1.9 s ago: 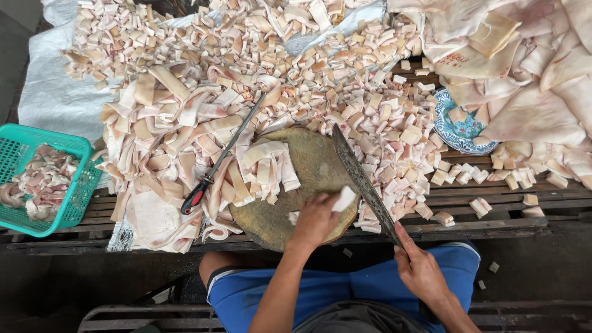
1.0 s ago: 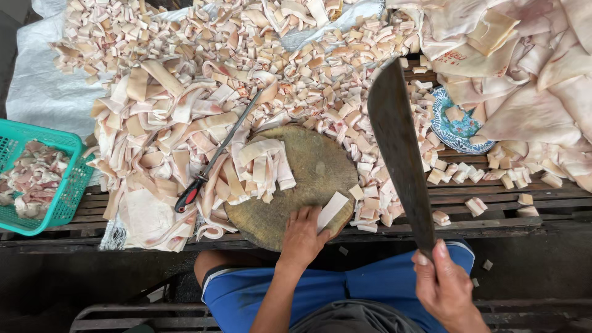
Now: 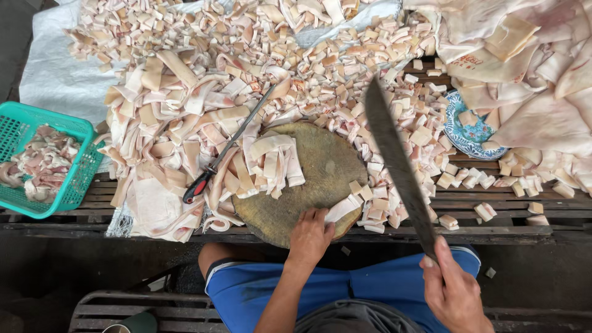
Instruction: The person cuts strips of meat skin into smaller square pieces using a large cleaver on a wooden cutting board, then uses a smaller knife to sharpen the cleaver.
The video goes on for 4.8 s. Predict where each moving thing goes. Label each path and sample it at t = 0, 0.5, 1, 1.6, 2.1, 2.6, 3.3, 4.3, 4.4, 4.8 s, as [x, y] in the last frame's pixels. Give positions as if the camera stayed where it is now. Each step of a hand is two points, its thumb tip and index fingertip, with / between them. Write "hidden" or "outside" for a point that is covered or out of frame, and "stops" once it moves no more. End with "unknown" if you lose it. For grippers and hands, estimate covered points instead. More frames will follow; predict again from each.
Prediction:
large cleaver: [405, 180] [402, 183] [371, 199] [371, 196] [352, 222] [370, 196] [378, 183] [378, 188] [392, 177] [362, 209]
pale strip of meat skin: [341, 209] [341, 208] [337, 216] [332, 222] [333, 220] hidden hidden hidden hidden hidden
pale strip of meat skin: [271, 144] [271, 144] [271, 144] [271, 144] [271, 144] [271, 144] [272, 140] [337, 204] [337, 208] [334, 210]
left hand: [332, 225]/[325, 211] [337, 221]/[329, 207] [327, 219]/[325, 217] [326, 221]/[324, 223] [323, 224]/[322, 223] [333, 231]/[329, 230] [286, 159]/[267, 136] [331, 214]/[332, 208] [328, 214]/[330, 206] [329, 212]/[326, 208]
right hand: [427, 265]/[442, 240] [426, 266]/[438, 240] [413, 271]/[415, 241] [413, 278]/[419, 250] [394, 281]/[391, 250] [414, 247]/[406, 221] [392, 236]/[397, 208] [403, 254]/[409, 224] [418, 254]/[429, 226] [396, 265]/[396, 237]

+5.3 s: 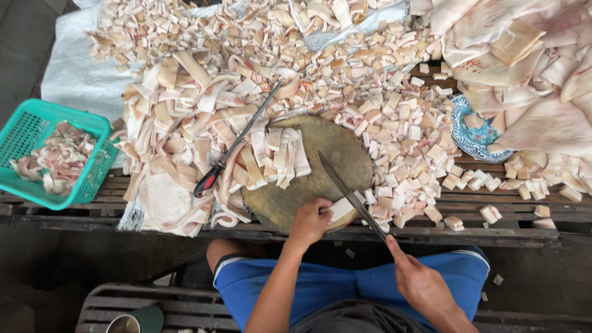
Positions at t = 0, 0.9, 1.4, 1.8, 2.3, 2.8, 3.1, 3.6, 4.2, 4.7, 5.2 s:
large cleaver: [357, 203] [363, 207] [348, 232] [405, 182] [396, 191] [336, 214] [324, 220] [333, 223] [398, 198] [367, 202] [365, 198]
pale strip of meat skin: hidden hidden hidden hidden [332, 197] [288, 208] [279, 209] [270, 206] [349, 204] [349, 205] [354, 202]
left hand: [331, 214]/[328, 205] [325, 218]/[317, 210] [293, 175]/[277, 155] [279, 157]/[273, 148] [322, 198]/[324, 191] [283, 207]/[276, 198] [267, 203]/[257, 195] [260, 208]/[255, 203] [332, 209]/[330, 204] [335, 222]/[332, 210] [347, 216]/[343, 205]
right hand: [397, 267]/[391, 233] [396, 272]/[401, 253] [398, 292]/[391, 258] [426, 242]/[431, 214] [415, 259]/[422, 229] [380, 272]/[376, 243] [379, 275]/[370, 244] [394, 279]/[378, 247] [418, 261]/[426, 232] [404, 265]/[398, 231] [406, 265]/[400, 230]

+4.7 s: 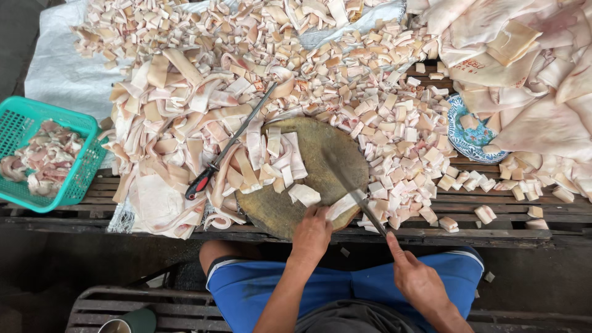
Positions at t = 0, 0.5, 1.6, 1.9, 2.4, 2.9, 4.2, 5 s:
large cleaver: [361, 202] [359, 198] [351, 208] [374, 207] [397, 189] [447, 170] [378, 194] [385, 201]
ragged piece of meat skin: [304, 194] [304, 194] [304, 190] [298, 188] [349, 192] [346, 206] stops
left hand: [328, 222]/[326, 210] [341, 216]/[337, 205] [324, 209]/[309, 190] [306, 197]/[300, 186] [334, 198]/[336, 190] [332, 219]/[328, 208] stops
right hand: [398, 265]/[392, 231] [400, 265]/[393, 230] [396, 272]/[389, 239] [410, 281]/[413, 249] [415, 247]/[419, 219] [439, 257]/[464, 241] [412, 262]/[413, 233] [405, 264]/[417, 244]

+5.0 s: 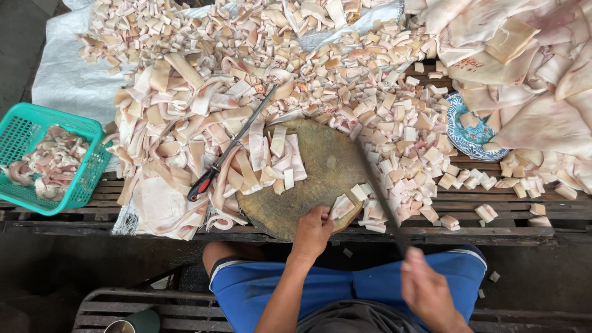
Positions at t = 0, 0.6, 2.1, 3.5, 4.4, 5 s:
large cleaver: [382, 202] [350, 213] [389, 185] [391, 187] [379, 191] [422, 186]
short strip of meat skin: [278, 140] [278, 140] [344, 177] [340, 210] hidden hidden
left hand: [331, 219]/[329, 210] [332, 217]/[329, 213] [324, 190]/[328, 177] [337, 218]/[332, 203] [311, 182]/[290, 158] [293, 163]/[290, 151]
right hand: [403, 264]/[414, 244] [393, 281]/[386, 248] [405, 252]/[415, 224] [423, 269]/[433, 241] [413, 259]/[413, 230] [430, 250]/[440, 220]

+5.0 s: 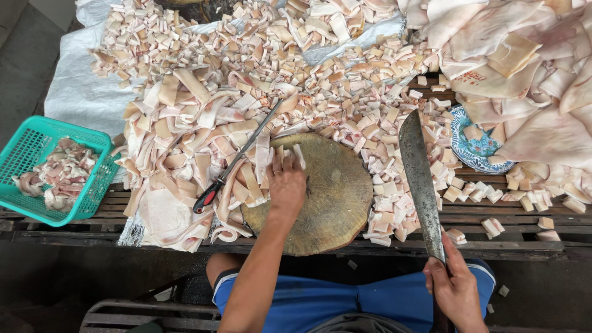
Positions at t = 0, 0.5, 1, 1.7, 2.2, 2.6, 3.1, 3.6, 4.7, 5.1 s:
large cleaver: [426, 199] [388, 198] [382, 202] [342, 235] [394, 206] [443, 180] [427, 180] [406, 192] [377, 215] [385, 207]
pale strip of meat skin: [299, 157] [351, 210] [346, 214] hidden hidden hidden hidden hidden hidden hidden
pale strip of meat skin: hidden hidden hidden [319, 212] [348, 205] [349, 213] [348, 211] [350, 212] [342, 217] hidden
left hand: [296, 174]/[293, 162] [337, 233]/[343, 217] [336, 235]/[332, 215] [303, 215]/[309, 218] [338, 230]/[340, 216] [325, 234]/[335, 219] [326, 230]/[339, 220] [333, 228]/[343, 219] [310, 204]/[304, 185] [308, 187]/[302, 175]
right hand: [433, 264]/[444, 233] [417, 272]/[425, 245] [415, 273]/[416, 240] [386, 294]/[380, 261] [414, 270]/[421, 241] [438, 269]/[462, 250] [437, 270]/[455, 247] [432, 276]/[444, 246] [411, 288]/[415, 257] [416, 272]/[418, 244]

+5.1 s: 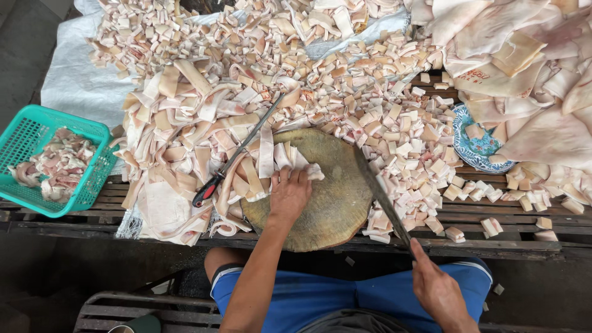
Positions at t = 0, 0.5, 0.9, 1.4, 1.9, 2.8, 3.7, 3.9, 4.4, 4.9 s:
large cleaver: [385, 203] [403, 198] [388, 211] [368, 215] [350, 227] [390, 192] [391, 207] [378, 222] [337, 219] [340, 240]
small scrap of meat skin: [314, 170] [331, 181] [354, 209] [340, 215] [323, 215] hidden hidden hidden hidden hidden
wide strip of meat skin: hidden hidden [304, 165] [304, 165] [304, 165] [303, 164] [358, 203] [350, 209] [354, 204] [349, 209]
left hand: [308, 183]/[303, 171] [318, 180]/[328, 175] [342, 205]/[332, 184] [336, 214]/[327, 216] [324, 219]/[322, 222] [305, 183]/[311, 168] [338, 228]/[342, 211] [339, 219]/[338, 207] [324, 228]/[321, 226] [319, 238]/[316, 236]
right hand: [415, 269]/[417, 241] [418, 265]/[429, 238] [409, 273]/[414, 243] [394, 280]/[397, 249] [394, 292]/[387, 258] [415, 254]/[418, 225] [412, 272]/[419, 243] [399, 275]/[398, 244] [365, 271]/[364, 240] [389, 303]/[379, 269]

